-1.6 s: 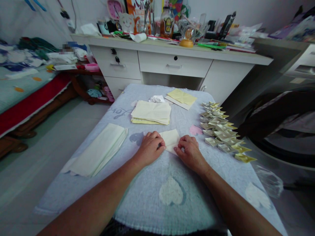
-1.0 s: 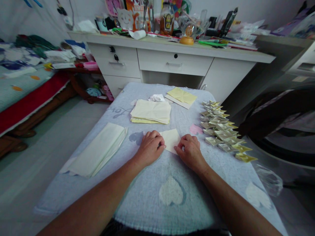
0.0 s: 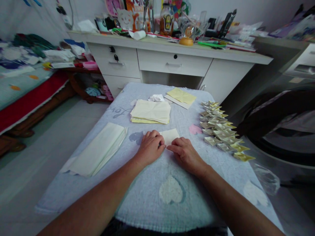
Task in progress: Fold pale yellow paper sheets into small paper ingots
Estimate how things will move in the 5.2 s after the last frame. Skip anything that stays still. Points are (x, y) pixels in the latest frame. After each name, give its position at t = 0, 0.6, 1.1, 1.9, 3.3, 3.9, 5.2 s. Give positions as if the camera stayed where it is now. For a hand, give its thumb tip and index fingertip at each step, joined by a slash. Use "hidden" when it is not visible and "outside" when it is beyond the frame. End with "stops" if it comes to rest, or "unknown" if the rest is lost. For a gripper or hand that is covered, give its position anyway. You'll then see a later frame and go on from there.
pale yellow paper sheet: (169, 138) (170, 138) (172, 141) (173, 143) (166, 142) (167, 148) (165, 150)
left hand: (163, 145)/(163, 146) (163, 145)/(162, 145) (163, 145)/(162, 140) (164, 144)/(162, 125) (160, 134)/(151, 121) (162, 142)/(164, 138) (163, 143)/(167, 137)
right hand: (174, 151)/(165, 150) (171, 163)/(167, 152) (189, 173)/(184, 161) (179, 136)/(180, 134) (176, 144)/(174, 139) (176, 140)/(173, 139) (174, 151)/(168, 148)

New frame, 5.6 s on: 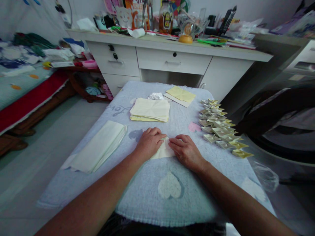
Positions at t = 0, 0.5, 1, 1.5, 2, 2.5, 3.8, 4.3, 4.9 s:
pale yellow paper sheet: (164, 148) (165, 148) (164, 148) (164, 148) (165, 148) (166, 148) (166, 147) (174, 142) (170, 139)
left hand: (162, 141)/(167, 137) (162, 141)/(167, 136) (162, 141)/(167, 135) (162, 142)/(166, 138) (163, 141)/(167, 138) (162, 141)/(167, 139) (164, 138)/(165, 134) (165, 143)/(166, 142) (163, 145)/(166, 144)
right hand: (173, 149)/(167, 145) (174, 148)/(167, 146) (174, 148)/(167, 146) (174, 148)/(167, 145) (174, 149)/(167, 145) (177, 151)/(169, 146) (174, 140)/(176, 139) (179, 138)/(182, 128) (173, 146)/(176, 145)

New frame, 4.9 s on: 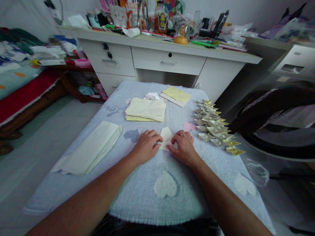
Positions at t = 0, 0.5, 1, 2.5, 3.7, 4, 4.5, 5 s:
left hand: (159, 145)/(162, 144) (157, 143)/(163, 142) (159, 143)/(163, 143) (161, 146)/(166, 140) (159, 144)/(166, 140) (158, 145)/(166, 140) (159, 146)/(165, 128) (162, 139)/(159, 123)
right hand: (168, 146)/(172, 145) (169, 145)/(172, 147) (170, 144)/(172, 147) (170, 144)/(172, 142) (173, 150)/(173, 132) (183, 152)/(181, 133) (174, 139)/(174, 121) (174, 131)/(180, 131)

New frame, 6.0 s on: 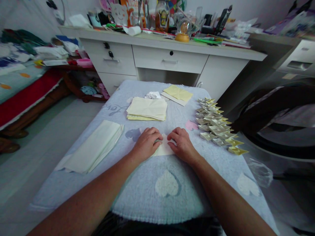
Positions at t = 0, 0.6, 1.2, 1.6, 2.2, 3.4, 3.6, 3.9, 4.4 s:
left hand: (161, 142)/(163, 142) (162, 158)/(163, 148) (162, 157)/(163, 149) (158, 151)/(163, 149) (162, 147)/(161, 149) (155, 145)/(151, 145) (154, 145)/(157, 142) (155, 146)/(158, 147) (153, 147)/(154, 144)
right hand: (170, 143)/(167, 141) (169, 157)/(167, 146) (170, 155)/(167, 146) (174, 152)/(168, 147) (169, 146)/(170, 147) (176, 142)/(179, 143) (178, 141)/(178, 140) (172, 144)/(170, 146) (161, 146)/(169, 140)

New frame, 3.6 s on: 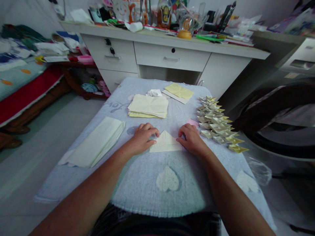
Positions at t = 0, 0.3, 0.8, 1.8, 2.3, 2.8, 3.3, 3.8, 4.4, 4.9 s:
pale yellow paper sheet: (166, 142) (165, 142) (162, 142) (164, 142) (165, 137) (169, 129) (170, 132) (166, 134) stops
left hand: (155, 141)/(158, 139) (156, 143)/(159, 143) (154, 144)/(156, 141) (147, 144)/(155, 137) (161, 139)/(163, 132) (167, 136)/(164, 127) (159, 139)/(163, 137) (156, 140)/(157, 141) (158, 135)/(157, 139) (157, 135)/(153, 138)
right hand: (179, 138)/(179, 137) (173, 141)/(171, 143) (162, 143)/(170, 138) (172, 141)/(176, 136) (174, 135)/(177, 130) (170, 136)/(169, 132) (180, 136)/(177, 133) (180, 139)/(174, 138) (177, 133)/(176, 135) (177, 133)/(178, 135)

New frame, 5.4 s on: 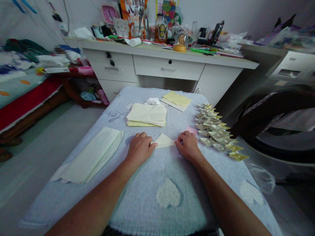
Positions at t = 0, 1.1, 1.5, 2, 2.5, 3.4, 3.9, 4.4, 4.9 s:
pale yellow paper sheet: (164, 141) (162, 141) (162, 141) (163, 142) (163, 142) (162, 142) (160, 135) (161, 141) (166, 142)
left hand: (156, 144)/(150, 148) (151, 142)/(149, 141) (153, 145)/(150, 141) (153, 146)/(150, 142) (150, 145)/(151, 141) (157, 149)/(158, 143) (155, 138)/(153, 129) (161, 141)/(155, 129) (165, 147)/(162, 139)
right hand: (176, 141)/(178, 144) (157, 164)/(156, 147) (160, 162)/(159, 147) (172, 161)/(171, 146) (177, 161)/(176, 146) (168, 146)/(166, 143) (170, 139)/(169, 141) (165, 142)/(167, 149) (166, 143)/(170, 146)

